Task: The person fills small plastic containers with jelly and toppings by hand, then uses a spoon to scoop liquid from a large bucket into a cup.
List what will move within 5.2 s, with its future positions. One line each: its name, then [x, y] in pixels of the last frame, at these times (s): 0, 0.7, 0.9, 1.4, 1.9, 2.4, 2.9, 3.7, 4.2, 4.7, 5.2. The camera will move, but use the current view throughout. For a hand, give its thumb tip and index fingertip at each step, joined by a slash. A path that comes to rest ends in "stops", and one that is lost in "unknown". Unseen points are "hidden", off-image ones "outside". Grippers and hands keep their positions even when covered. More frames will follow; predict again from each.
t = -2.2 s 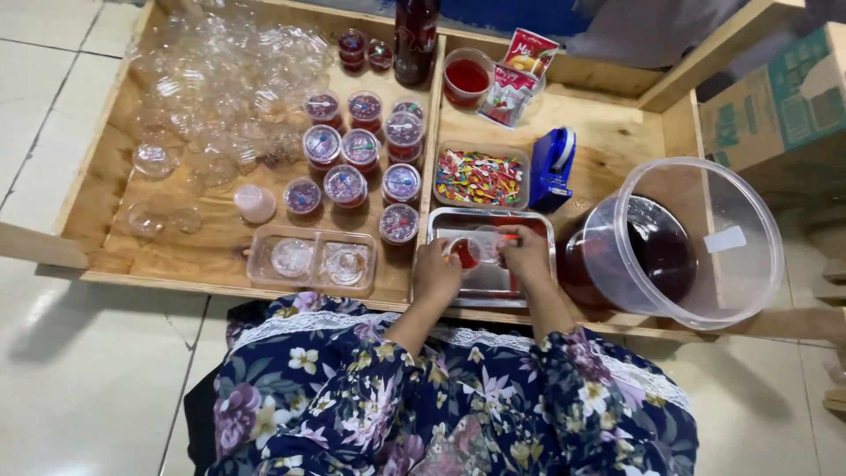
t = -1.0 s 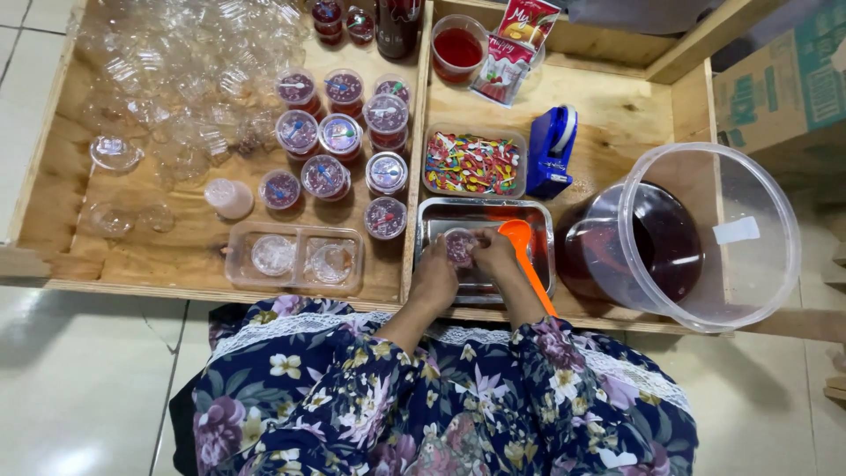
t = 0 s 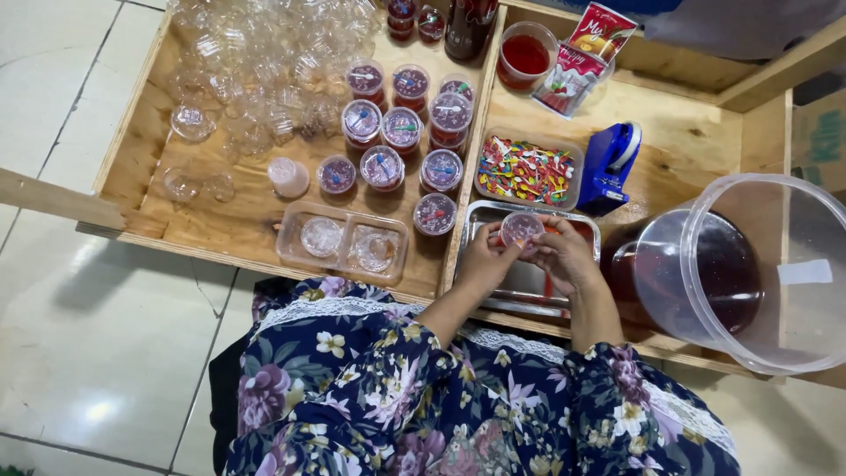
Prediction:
right hand: [533, 235]/[538, 213] [526, 232]/[523, 211] [520, 233]/[517, 215] [519, 225]/[520, 214] [529, 219]/[530, 208] [523, 222]/[522, 205] [519, 226]/[516, 220] [522, 224]/[520, 217] [518, 234]/[515, 219] [522, 226]/[521, 216] [528, 221]/[523, 210]

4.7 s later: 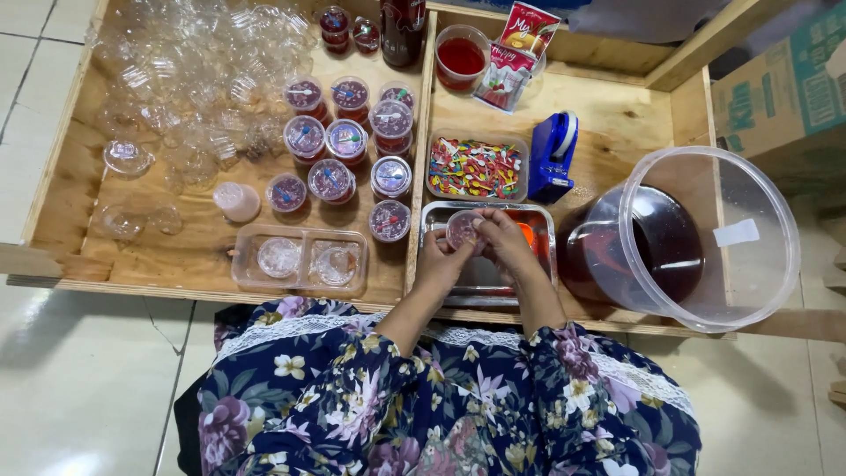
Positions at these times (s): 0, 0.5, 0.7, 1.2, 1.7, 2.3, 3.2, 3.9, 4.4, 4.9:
small plastic cup of red jelly: [465, 233] [469, 237] [469, 238] [468, 238] [464, 230] [470, 235] [467, 240] [458, 247] stops
clear round cup lid: [465, 229] [469, 234] [469, 235] [468, 235] [464, 226] [470, 232] [467, 236] [458, 244] stops
left hand: [476, 245]/[453, 233] [466, 243]/[463, 230] [467, 241]/[465, 229] [465, 241]/[447, 223] [476, 242]/[452, 229] [469, 243]/[462, 229] [463, 248]/[445, 233] [467, 259]/[456, 238] [459, 265]/[451, 242] [458, 267]/[453, 242]
right hand: [474, 221]/[473, 211] [478, 215]/[473, 205] [473, 222]/[472, 207] [470, 224]/[469, 207] [476, 219]/[475, 206] [472, 219]/[469, 205] [469, 224]/[468, 220] [466, 235]/[470, 230] stops

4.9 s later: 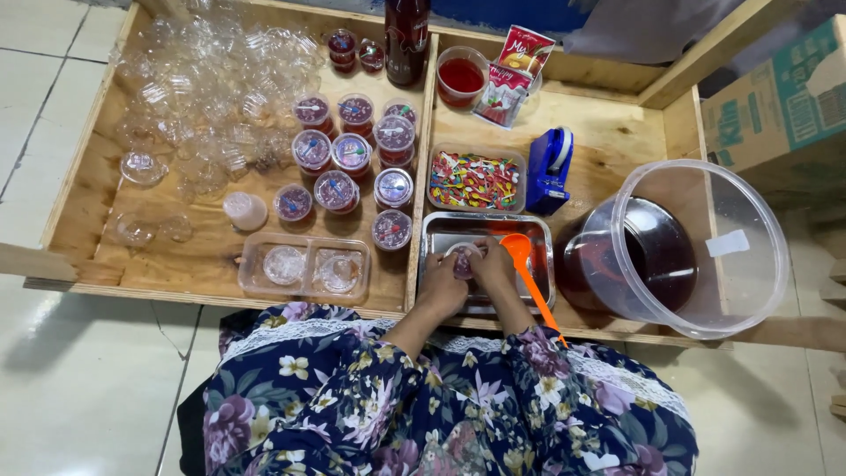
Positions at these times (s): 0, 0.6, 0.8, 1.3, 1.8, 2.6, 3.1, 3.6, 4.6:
left hand: [460, 282]/[455, 258] [463, 281]/[458, 257] [464, 282]/[457, 255] [465, 226]/[458, 209] [478, 161]/[481, 171] [468, 189]/[465, 186] [462, 250]/[463, 249] [460, 268]/[458, 270] [462, 269]/[456, 266]
right hand: [467, 254]/[475, 248] [468, 253]/[476, 247] [470, 249]/[480, 241] [502, 210]/[504, 204] [485, 180]/[485, 173] [485, 193]/[487, 188] [483, 255]/[482, 246] [477, 262]/[474, 255] [472, 263]/[473, 257]

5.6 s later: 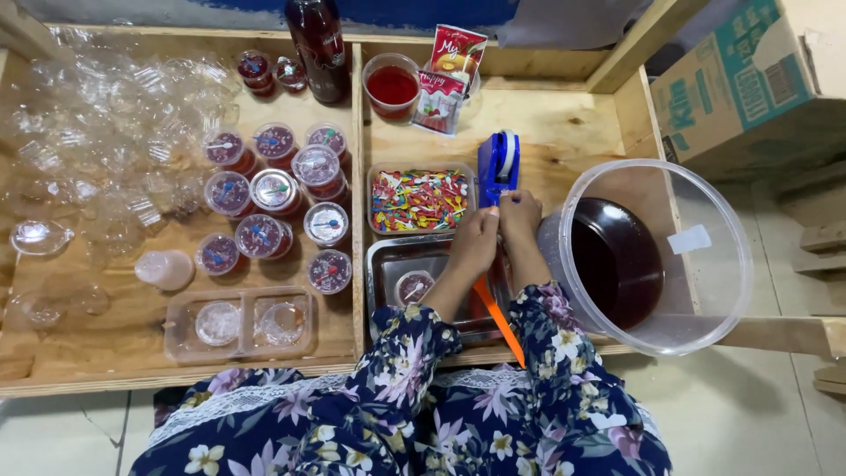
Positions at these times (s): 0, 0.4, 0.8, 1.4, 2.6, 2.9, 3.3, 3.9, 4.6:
strip of clear tape: hidden hidden [502, 208] [500, 219] [408, 269] [408, 266] [412, 274] stops
left hand: [498, 210]/[499, 217] [498, 212]/[498, 217] [488, 206]/[497, 211] [492, 215]/[499, 226] [402, 266]/[400, 262] [400, 274]/[395, 267] [420, 282]/[419, 277] [419, 281]/[420, 282] [418, 286]/[421, 291]
right hand: [505, 195]/[508, 196] [510, 196]/[512, 200] [500, 214]/[500, 218] [497, 220]/[498, 227] [413, 272]/[415, 275] [419, 268]/[417, 259] [414, 275]/[415, 263] [422, 269]/[421, 266] [419, 271]/[419, 273]

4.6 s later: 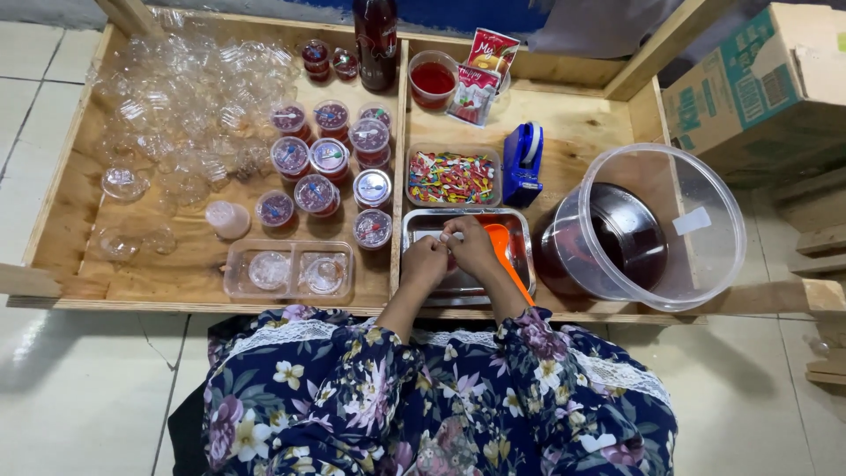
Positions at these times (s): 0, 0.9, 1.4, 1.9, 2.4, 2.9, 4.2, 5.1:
left hand: [444, 249]/[446, 256] [446, 235]/[435, 234] [441, 241]/[444, 244] [445, 244]/[445, 259] [425, 247]/[428, 248] [443, 262]/[429, 251] stops
right hand: [445, 238]/[444, 240] [451, 228]/[451, 228] [445, 225]/[450, 221] [443, 233]/[444, 231] [447, 242]/[449, 238] [441, 253]/[442, 248] [438, 270]/[440, 242] [444, 243]/[443, 239]

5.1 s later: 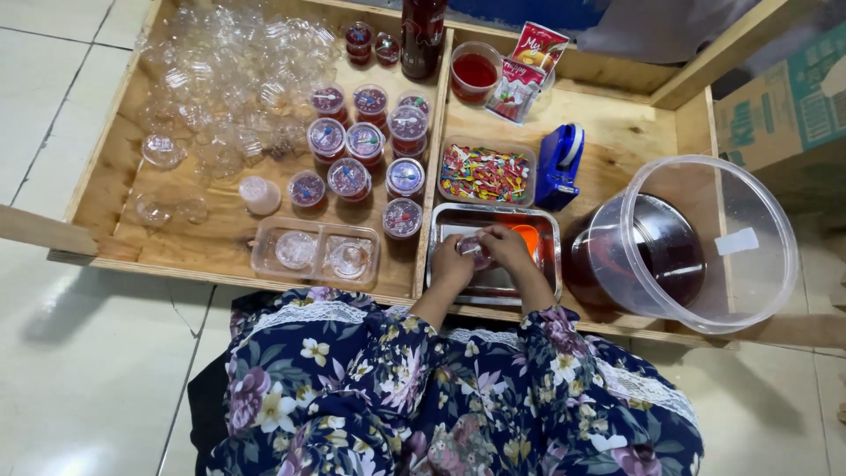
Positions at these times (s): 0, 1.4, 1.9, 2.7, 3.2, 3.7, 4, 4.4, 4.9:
small plastic cup of red jelly: [475, 251] [284, 173] [282, 172] [290, 174] stops
clear round cup lid: [475, 247] [280, 166] [278, 166] [287, 168] stops
tiny white plastic spoon: [473, 247] [294, 171] [295, 172] hidden hidden hidden hidden [288, 167] [288, 167]
empty translucent plastic cup: [256, 193] [256, 193] [256, 193] [262, 188] [249, 174] [279, 156] [317, 185] [395, 215] [458, 245]
left hand: [470, 253]/[465, 240] [280, 185]/[280, 170] [282, 187]/[279, 170] [246, 190]/[233, 170] [246, 177]/[218, 160] [237, 144]/[244, 143] [292, 174]/[284, 172] [398, 229]/[381, 209] [465, 256]/[449, 232]
right hand: [476, 238]/[475, 234] [298, 156]/[293, 149] [299, 161]/[296, 152] [259, 180]/[252, 163] [257, 158]/[231, 144] [280, 148]/[265, 119] [315, 169]/[312, 156] [415, 218]/[409, 206] [476, 245]/[470, 237]

